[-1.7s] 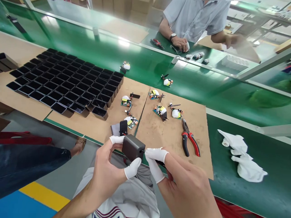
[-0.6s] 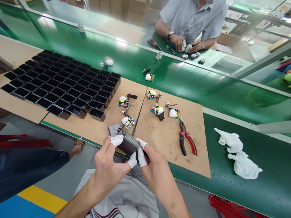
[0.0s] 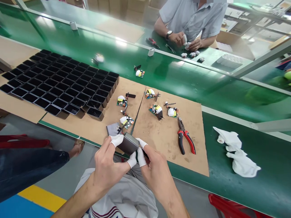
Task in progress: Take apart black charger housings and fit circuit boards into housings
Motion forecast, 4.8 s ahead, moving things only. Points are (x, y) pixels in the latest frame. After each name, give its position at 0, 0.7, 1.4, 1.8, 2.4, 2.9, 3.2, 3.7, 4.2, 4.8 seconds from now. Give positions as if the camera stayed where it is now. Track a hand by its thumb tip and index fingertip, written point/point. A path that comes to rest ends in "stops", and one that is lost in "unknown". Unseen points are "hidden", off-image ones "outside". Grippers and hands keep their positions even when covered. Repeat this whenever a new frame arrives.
black charger housing: (129, 145) (134, 151) (134, 150) (133, 148) (134, 147) (136, 152) (145, 159) (145, 149) (148, 146) (146, 146)
black tweezers: (146, 156) (169, 170) (161, 168) (151, 160) (148, 158) (174, 162) (166, 142) stops
left hand: (129, 147)/(125, 139) (134, 155)/(125, 140) (135, 158)/(129, 145) (135, 151)/(127, 142) (137, 149)/(129, 142) (139, 159)/(128, 143) (148, 167)/(137, 147) (148, 153)/(137, 143) (143, 150)/(140, 141) (140, 149)/(141, 143)
right hand: (140, 152)/(138, 160) (159, 164)/(154, 153) (159, 163)/(154, 174) (154, 159)/(142, 153) (146, 157)/(141, 160) (166, 156)/(161, 150) (165, 141)/(162, 138) (164, 144)/(163, 139) (149, 149)/(152, 141) (148, 149)/(150, 140)

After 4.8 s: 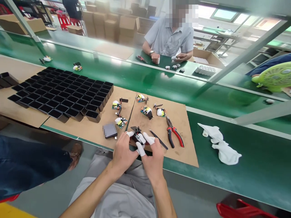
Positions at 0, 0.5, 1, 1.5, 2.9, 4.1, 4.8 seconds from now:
black charger housing: (139, 140) (137, 141) (138, 147) (142, 145) (143, 144) (145, 139) (145, 143)
circuit board with black plug cap: (140, 139) (139, 140) (138, 147) (142, 141) (144, 140) hidden hidden
left hand: (135, 145)/(135, 139) (133, 147)/(135, 139) (136, 154)/(138, 139) (139, 150)/(140, 139) (139, 149)/(139, 146) (133, 146)/(131, 140) (133, 145)/(131, 140)
right hand: (141, 142)/(141, 134) (138, 143)/(137, 135) (142, 142)/(140, 130) (146, 149)/(144, 143) (146, 146)/(144, 142) (150, 143)/(146, 138) (146, 146)/(146, 142)

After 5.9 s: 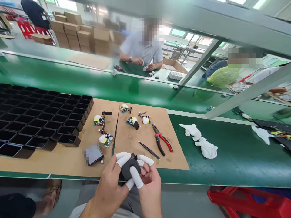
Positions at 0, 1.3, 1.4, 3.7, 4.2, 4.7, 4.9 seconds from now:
black charger housing: (130, 169) (114, 180) (114, 180) (101, 188) (101, 192) (101, 193) (102, 183)
red and black pliers: (160, 137) (157, 137) (160, 140) hidden hidden (144, 202) (140, 191)
circuit board with black plug cap: hidden (117, 174) (117, 173) (111, 187) (111, 191) (113, 192) (113, 182)
left hand: (127, 172)/(129, 155) (118, 185)/(117, 162) (118, 184)/(117, 161) (107, 199)/(107, 170) (105, 203)/(108, 174) (95, 194)/(113, 178) (93, 185)/(111, 171)
right hand: (129, 168)/(137, 157) (157, 144)/(160, 150) (160, 144)/(162, 151) unknown

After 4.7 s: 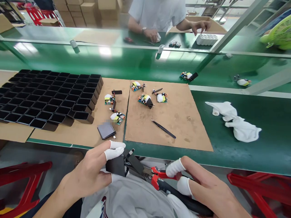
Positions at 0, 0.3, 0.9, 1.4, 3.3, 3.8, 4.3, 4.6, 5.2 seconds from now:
black charger housing: (116, 165) (116, 157) (134, 140) (138, 144) (150, 135) (155, 127) (162, 116) (160, 107) (161, 107)
red and black pliers: (160, 179) (155, 169) (161, 151) (166, 151) (198, 106) (189, 113) stops
circuit board with black plug cap: (127, 165) (127, 157) (142, 137) (146, 139) (164, 118) stops
circuit board with black plug cap: (244, 82) (244, 82) (244, 82) (244, 82) (244, 82) (189, 53) outside hidden (178, 81)
left hand: (111, 165)/(127, 154) (109, 158)/(125, 147) (123, 143)/(135, 139) (123, 143)/(129, 140) (144, 138)/(147, 127) unknown
right hand: (166, 193)/(175, 204) (157, 177)/(161, 184) (174, 157)/(167, 157) (180, 150)/(172, 151) (197, 120)/(200, 126) (183, 72)/(186, 69) (194, 71)/(182, 75) (204, 95)/(185, 83) (183, 123)/(171, 96)

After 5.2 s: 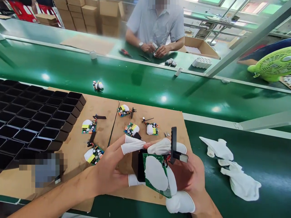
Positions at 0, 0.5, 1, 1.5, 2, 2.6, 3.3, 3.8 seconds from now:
black charger housing: (139, 165) (137, 165) (136, 165) (137, 165) (140, 165) outside outside outside
circuit board with black plug cap: (157, 173) (144, 166) (140, 163) (135, 161) (128, 202) hidden hidden hidden
left hand: (151, 180)/(149, 146) (150, 179)/(147, 145) (149, 177)/(146, 146) (149, 178)/(147, 146) (143, 173)/(145, 146) outside/(100, 211) outside/(91, 209) outside
right hand: outside/(153, 154) outside/(150, 162) (144, 217)/(146, 158) (137, 185)/(141, 148) (129, 191)/(136, 144) outside/(118, 216) outside outside

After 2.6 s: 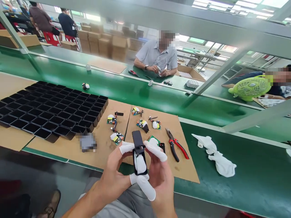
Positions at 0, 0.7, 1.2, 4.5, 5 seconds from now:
black charger housing: (140, 162) (134, 168) (135, 171) hidden hidden
circuit board with black plug cap: (140, 162) (135, 168) (136, 170) hidden hidden
left hand: (146, 173)/(138, 148) (132, 169)/(130, 153) (132, 174)/(129, 157) unknown
right hand: (135, 172)/(148, 149) (133, 175)/(137, 161) (133, 179)/(142, 167) unknown

